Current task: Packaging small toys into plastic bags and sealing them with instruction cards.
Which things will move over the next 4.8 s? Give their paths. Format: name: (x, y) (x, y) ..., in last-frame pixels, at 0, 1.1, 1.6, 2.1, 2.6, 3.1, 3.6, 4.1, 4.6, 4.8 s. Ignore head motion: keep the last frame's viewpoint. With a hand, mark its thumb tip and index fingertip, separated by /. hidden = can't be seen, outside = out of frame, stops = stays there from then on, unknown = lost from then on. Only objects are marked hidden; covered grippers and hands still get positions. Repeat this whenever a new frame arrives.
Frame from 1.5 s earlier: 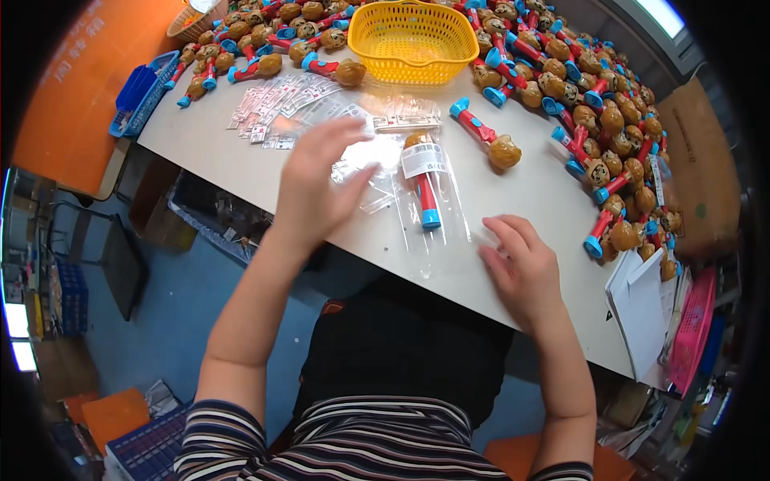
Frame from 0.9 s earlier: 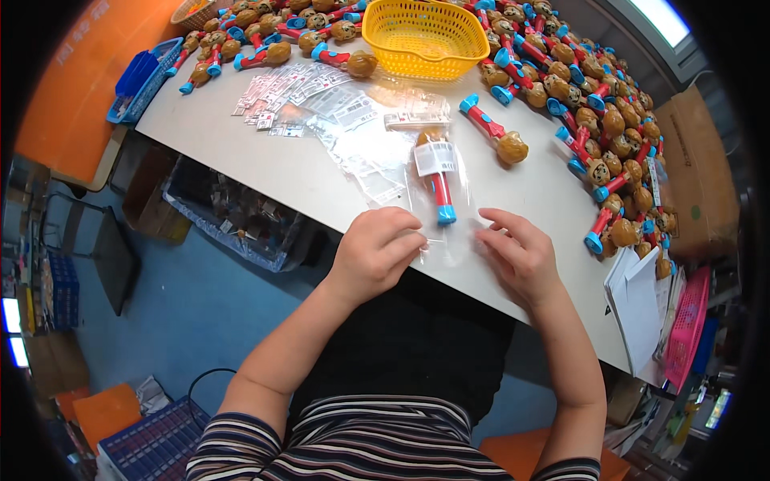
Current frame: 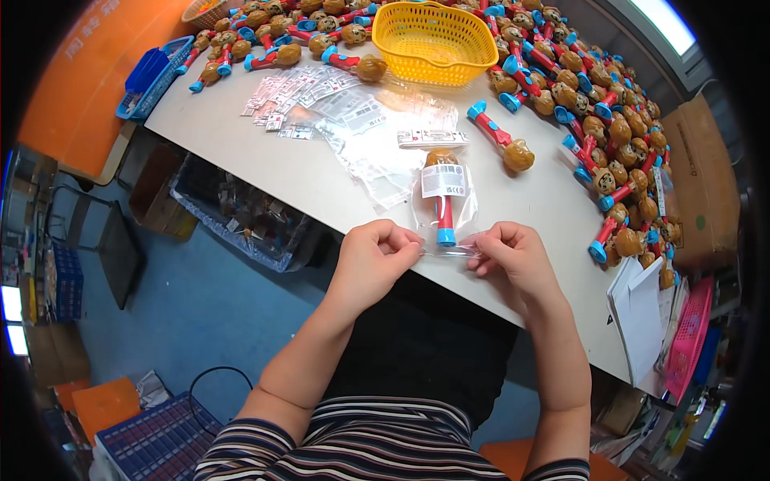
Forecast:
red and blue toy with brown head: (500, 137) (500, 137) (500, 137) (500, 137) (500, 137) (500, 137) (500, 137) (510, 141) (554, 244) (532, 228)
clear plastic bag with printed label: hidden hidden hidden (411, 156) (433, 175) (411, 160) (413, 153) (418, 167) (423, 164) (419, 160)
left hand: (415, 248)/(409, 254) (226, 185)/(200, 184) (391, 143)/(387, 135) (399, 136)/(399, 131) (424, 179)/(421, 143) (454, 201)/(446, 170) (422, 172)/(423, 165) (449, 200)/(449, 193) (456, 199)/(454, 191) (450, 200)/(448, 191)
right hand: (479, 239)/(479, 250) (499, 243)/(495, 259) (496, 236)/(485, 245) (429, 172)/(441, 150) (457, 181)/(455, 193) (459, 175)/(460, 195) (454, 186)/(456, 199) (515, 162)/(531, 141) (546, 228)/(554, 217) (532, 247)/(552, 229)

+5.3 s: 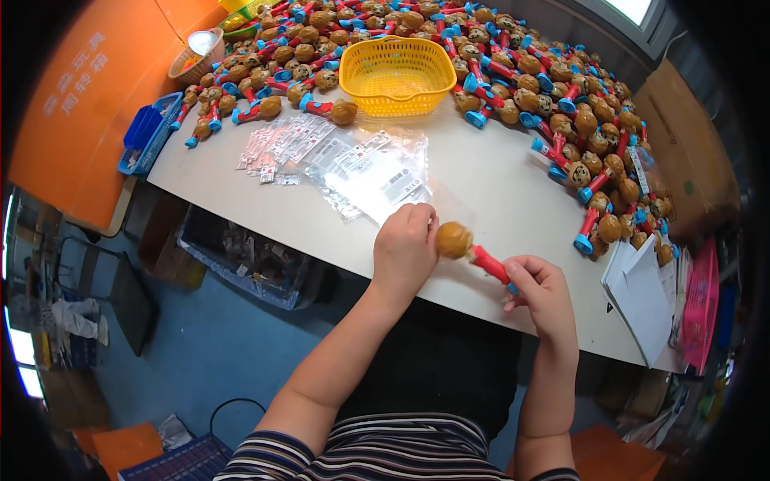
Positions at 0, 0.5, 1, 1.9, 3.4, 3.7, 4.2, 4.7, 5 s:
red and blue toy with brown head: (476, 255) (469, 254) (478, 242) (462, 245) (441, 213) (443, 204) (443, 191) (448, 197) (448, 196)
clear plastic bag with printed label: (401, 192) (393, 191) (405, 191) (420, 186) (423, 189) (432, 187) (441, 195) stops
left hand: (435, 224)/(432, 219) (432, 222)/(431, 216) (449, 224)/(449, 217) (454, 235)/(452, 229) (463, 261)/(457, 233) (461, 248)/(457, 230) (454, 238)/(448, 211) (446, 264)/(428, 223) (445, 255)/(435, 253)
right hand: (509, 264)/(499, 271) (483, 280)/(491, 264) (498, 257)/(490, 256) (470, 281)/(488, 253) (471, 259)/(479, 243) (476, 255)/(480, 254) (469, 268)/(477, 269) (488, 270)/(491, 261) (458, 275)/(462, 263)

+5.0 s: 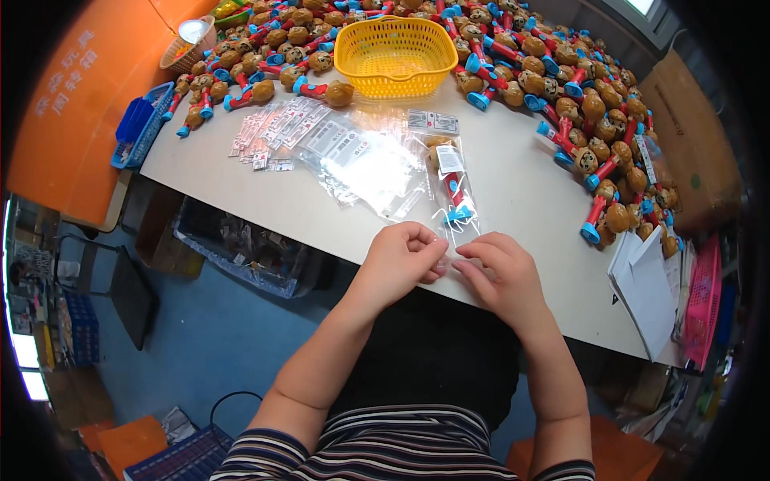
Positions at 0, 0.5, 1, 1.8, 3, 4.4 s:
left hand: (448, 243)/(437, 240) (438, 240)/(436, 247) (434, 228)/(432, 235) (436, 229)/(434, 236) (434, 235)/(430, 243) (385, 92)/(381, 74)
right hand: (462, 264)/(466, 252) (445, 263)/(448, 255) (453, 282)/(457, 276) (442, 256)/(447, 245) (581, 270)/(579, 277) (505, 257)/(510, 251)

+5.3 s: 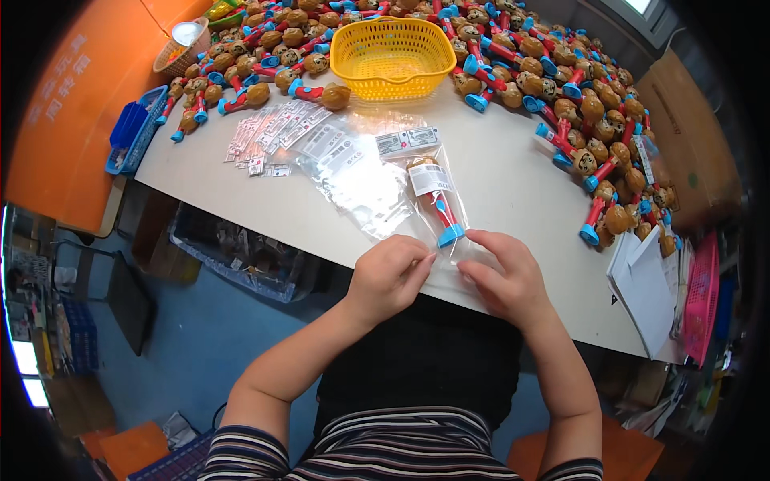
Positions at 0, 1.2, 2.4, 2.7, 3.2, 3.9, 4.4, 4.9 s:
red and blue toy with brown head: (437, 202) (487, 205) (449, 224) (441, 228) (442, 227) (447, 230) (447, 239) (450, 240)
clear plastic bag with printed label: (433, 198) (482, 198) (444, 218) (437, 223) (437, 223) (444, 227) stops
left hand: (425, 261)/(423, 258) (489, 218)/(492, 200) (446, 251)/(428, 234) (427, 265)/(408, 238) (446, 304)/(454, 289) (436, 310)/(445, 296) (426, 302)/(426, 299) (424, 297)/(423, 294)
right hand: (470, 277)/(466, 263) (500, 265)/(510, 251) (467, 275)/(482, 261) (475, 295)/(488, 280) (497, 281)/(487, 267) (486, 299)/(484, 290) (488, 288)/(485, 289) (488, 285)/(489, 285)

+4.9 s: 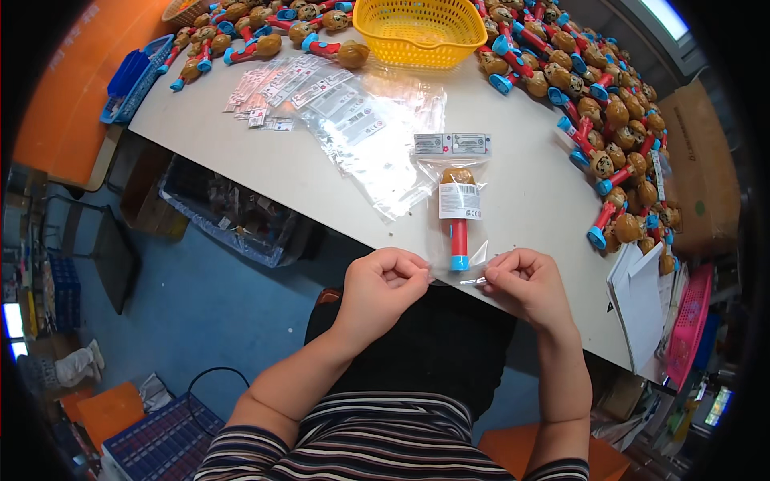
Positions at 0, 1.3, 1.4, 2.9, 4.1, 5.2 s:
red and blue toy with brown head: (584, 144) (584, 144) (584, 144) (584, 144) (570, 151) (494, 231)
clear plastic bag with printed label: hidden (389, 168) (389, 168) (383, 149) (417, 158) (425, 145)
left hand: (423, 276)/(422, 273) (197, 211)/(194, 207) (198, 185)/(196, 176) (387, 170)/(357, 131) (424, 196)/(419, 188) (457, 195)/(452, 193)
right hand: (492, 272)/(492, 272) (435, 268)/(433, 254) (474, 256)/(469, 250) (429, 169)/(444, 166) (548, 133)/(534, 137) (502, 257)/(505, 238)

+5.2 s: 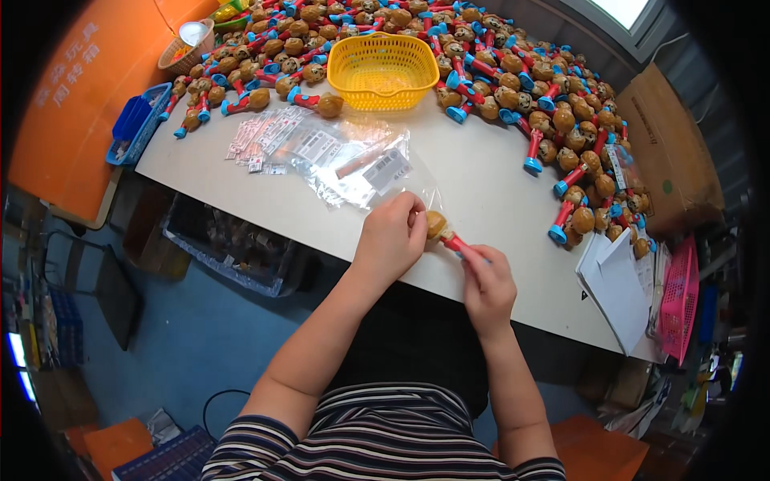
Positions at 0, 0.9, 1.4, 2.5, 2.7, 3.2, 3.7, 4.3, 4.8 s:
red and blue toy with brown head: (452, 240) (456, 234) (452, 245) (444, 203) (439, 201) (424, 192) (391, 200) (383, 186) (386, 190)
clear plastic bag with printed label: (391, 178) (411, 172) (412, 171) (436, 178) (423, 173) (413, 176) (390, 194) stops
left hand: (422, 216)/(418, 215) (451, 225)/(451, 220) (450, 234)/(450, 226) (450, 231)/(444, 197) (445, 230)/(435, 192) (432, 229)/(426, 223) (414, 260)/(405, 248) (410, 226)/(403, 195) (374, 168)/(350, 175)
right hand: (467, 263)/(466, 246) (459, 250)/(467, 231) (464, 273)/(463, 254) (467, 244)/(467, 239) (462, 240)/(461, 236) (450, 229)/(449, 225) (421, 239)/(431, 224) (414, 226)/(419, 219) (415, 227)/(412, 222)

